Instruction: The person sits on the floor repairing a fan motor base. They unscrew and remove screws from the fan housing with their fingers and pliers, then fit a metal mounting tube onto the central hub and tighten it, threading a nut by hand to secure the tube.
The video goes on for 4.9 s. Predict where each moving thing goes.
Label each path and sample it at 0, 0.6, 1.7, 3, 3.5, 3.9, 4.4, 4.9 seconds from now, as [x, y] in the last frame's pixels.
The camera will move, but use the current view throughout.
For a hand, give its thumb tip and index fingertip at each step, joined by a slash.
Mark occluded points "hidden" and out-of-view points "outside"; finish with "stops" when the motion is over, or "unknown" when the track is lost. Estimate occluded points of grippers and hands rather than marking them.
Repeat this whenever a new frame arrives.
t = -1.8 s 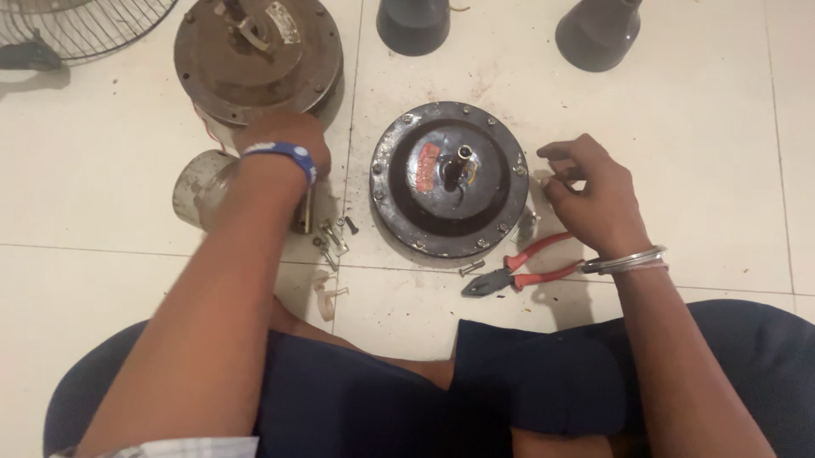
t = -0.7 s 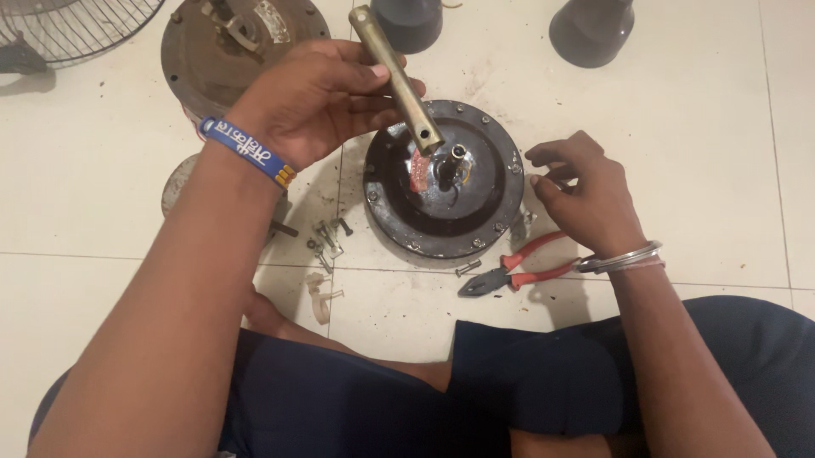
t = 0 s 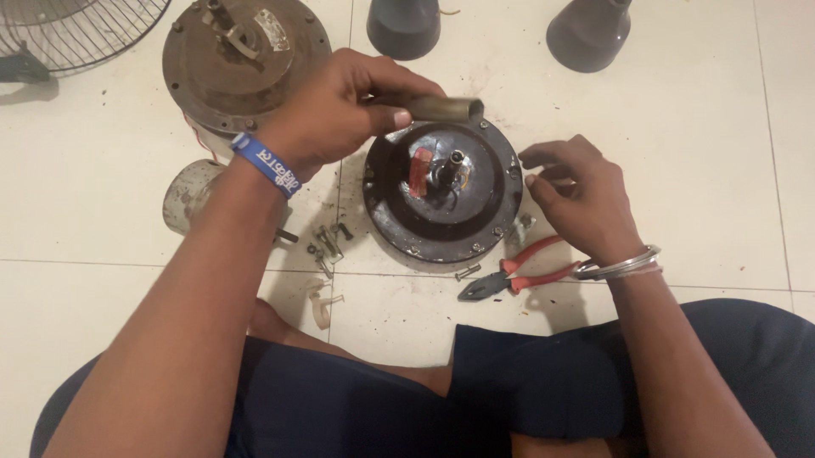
brass-coloured metal tube: [414, 109] [451, 144] [461, 88] [484, 103] [484, 108] [484, 109] [488, 106] [493, 106]
left hand: [409, 122]/[440, 97] [432, 144]/[466, 94] [466, 132]/[463, 111] [456, 129]/[497, 110] [463, 133]/[498, 112] [457, 132]/[495, 114] [463, 132]/[500, 109] [467, 133]/[495, 111]
right hand: [531, 179]/[526, 157] [506, 165]/[498, 158] [535, 158]/[528, 146] [494, 184]/[490, 162] [491, 188]/[489, 166] [486, 193]/[485, 167] [470, 227]/[480, 151] [482, 214]/[494, 145]

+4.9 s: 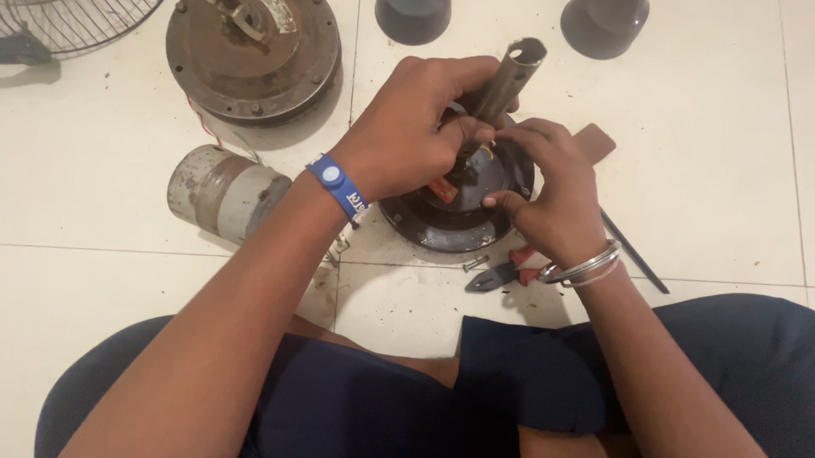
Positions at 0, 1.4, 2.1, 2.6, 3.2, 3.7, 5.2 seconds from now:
brass-coloured metal tube: [499, 94] [502, 94] [497, 93] [509, 96] [514, 98] [517, 105] [501, 107]
left hand: [472, 122]/[501, 99] [496, 136]/[496, 99] [486, 133]/[492, 94] [489, 129]/[507, 94] [493, 132]/[509, 95] [496, 142]/[508, 104] [484, 138]/[496, 101]
right hand: [485, 204]/[499, 134] [502, 176]/[506, 144] [494, 180]/[491, 139] [518, 160]/[519, 143] [449, 256]/[447, 251] [332, 248]/[330, 246] [476, 284]/[479, 271]

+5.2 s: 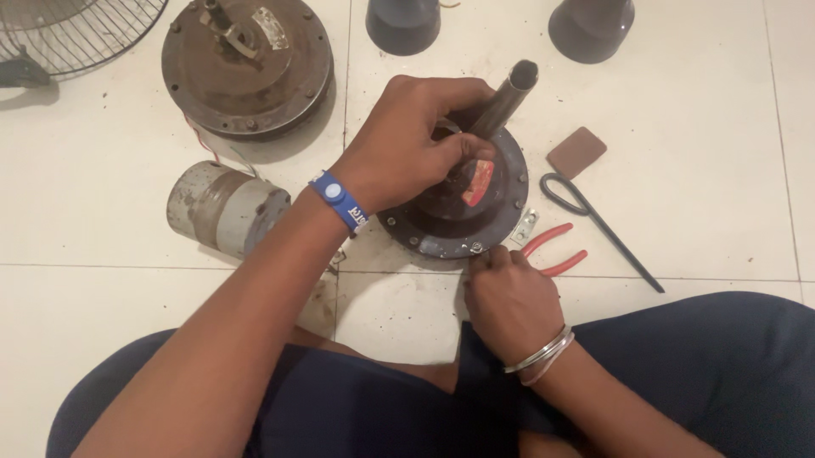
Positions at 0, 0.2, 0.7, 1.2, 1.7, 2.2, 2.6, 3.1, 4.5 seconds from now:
brass-coloured metal tube: [498, 111] [500, 108] [493, 111] [457, 75] [405, 63] [422, 73] [457, 75] [432, 66] [427, 107]
left hand: [482, 142]/[493, 105] [481, 142]/[492, 104] [471, 143]/[487, 111] [463, 116]/[467, 84] [419, 74]/[414, 55] [428, 74]/[425, 55] [475, 109]/[470, 80] [446, 73]/[446, 45] [446, 149]/[452, 144]
right hand: [480, 288]/[483, 274] [485, 282]/[487, 275] [490, 284]/[487, 284] [479, 283]/[481, 285] [486, 276]/[483, 270] [495, 257]/[481, 249] [492, 257]/[480, 251] [489, 255]/[477, 249] [456, 176]/[450, 151]

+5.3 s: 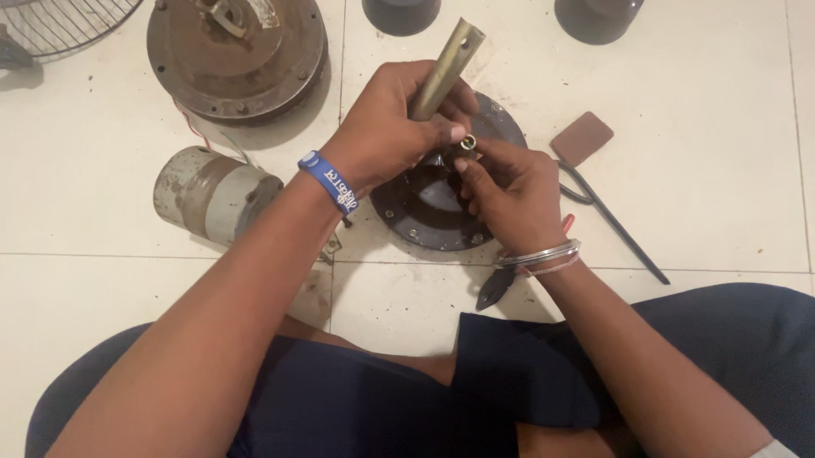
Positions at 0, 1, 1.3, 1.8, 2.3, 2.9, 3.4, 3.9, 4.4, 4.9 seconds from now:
brass-coloured metal tube: [438, 83] [426, 98] [428, 93] [442, 97] [436, 89] [452, 103] [461, 108] [457, 107] [445, 83] [463, 90]
left hand: [462, 131]/[468, 111] [460, 135]/[454, 133] [465, 132]/[467, 118] [466, 136]/[466, 132] [457, 129]/[448, 132] [463, 136]/[459, 132] [466, 130]/[470, 109] [464, 134]/[471, 118] [478, 121]/[463, 115] [470, 126]/[475, 117]
right hand: [460, 164]/[453, 141] [462, 163]/[457, 141] [465, 165]/[456, 149] [468, 162]/[459, 144] [473, 160]/[465, 139] stops

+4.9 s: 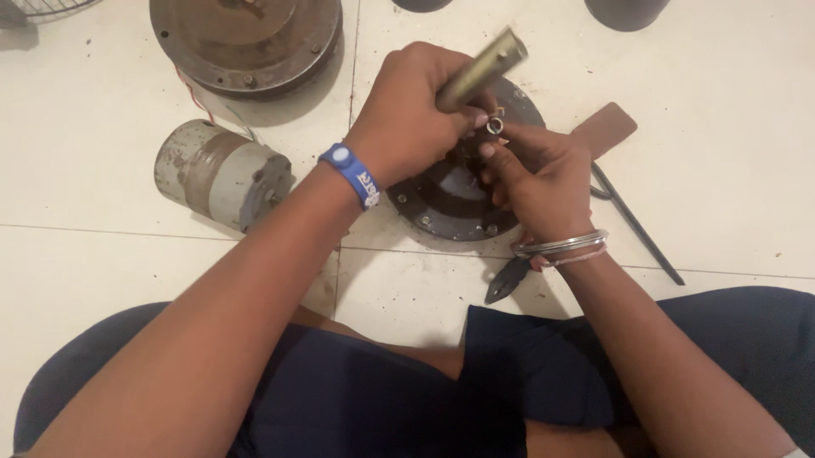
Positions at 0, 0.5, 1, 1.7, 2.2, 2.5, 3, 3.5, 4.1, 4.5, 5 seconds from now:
brass-coloured metal tube: [474, 76] [487, 93] [486, 94] [496, 101] [479, 76] [476, 76] [469, 72] [477, 72] [457, 80] [463, 84] [482, 94]
left hand: [479, 114]/[485, 105] [474, 123]/[491, 105] [484, 136]/[492, 97] [486, 136]/[488, 79] [477, 102]/[477, 60] [486, 112]/[490, 97] [482, 112]/[486, 106] [494, 115]/[498, 110] [486, 137]/[484, 120] [489, 133]/[485, 121] [502, 142]/[485, 93]
right hand: [486, 148]/[479, 128] [487, 146]/[477, 130] [486, 149]/[479, 131] [520, 144]/[509, 118] [509, 141]/[507, 117] [512, 136]/[510, 116] [516, 133]/[512, 115] [515, 134]/[516, 117] [507, 138]/[503, 123] [508, 138]/[517, 104] [509, 138]/[507, 115]

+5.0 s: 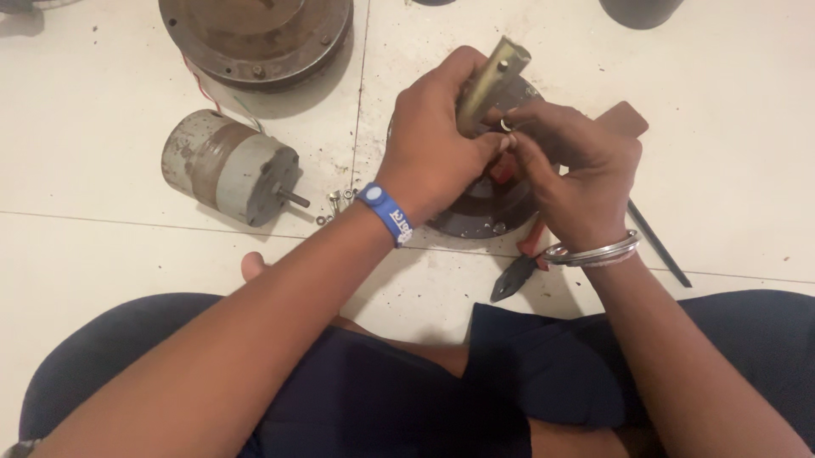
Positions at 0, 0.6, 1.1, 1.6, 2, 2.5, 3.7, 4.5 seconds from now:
brass-coloured metal tube: [488, 90] [487, 84] [455, 67] [494, 56] [513, 56] [520, 58] [528, 55] [541, 56]
left hand: [507, 139]/[491, 89] [495, 123]/[489, 88] [470, 14]/[476, 17] [522, 48]/[507, 15] [542, 69]/[550, 20] [537, 68]/[541, 28] [522, 70]/[538, 22] [512, 88]/[555, 8]
right hand: [514, 135]/[512, 112] [508, 141]/[516, 96] [501, 145]/[509, 97] [484, 154]/[486, 109] [486, 153]/[489, 108] [485, 150]/[485, 108] [496, 143]/[492, 112] [500, 145]/[494, 130]

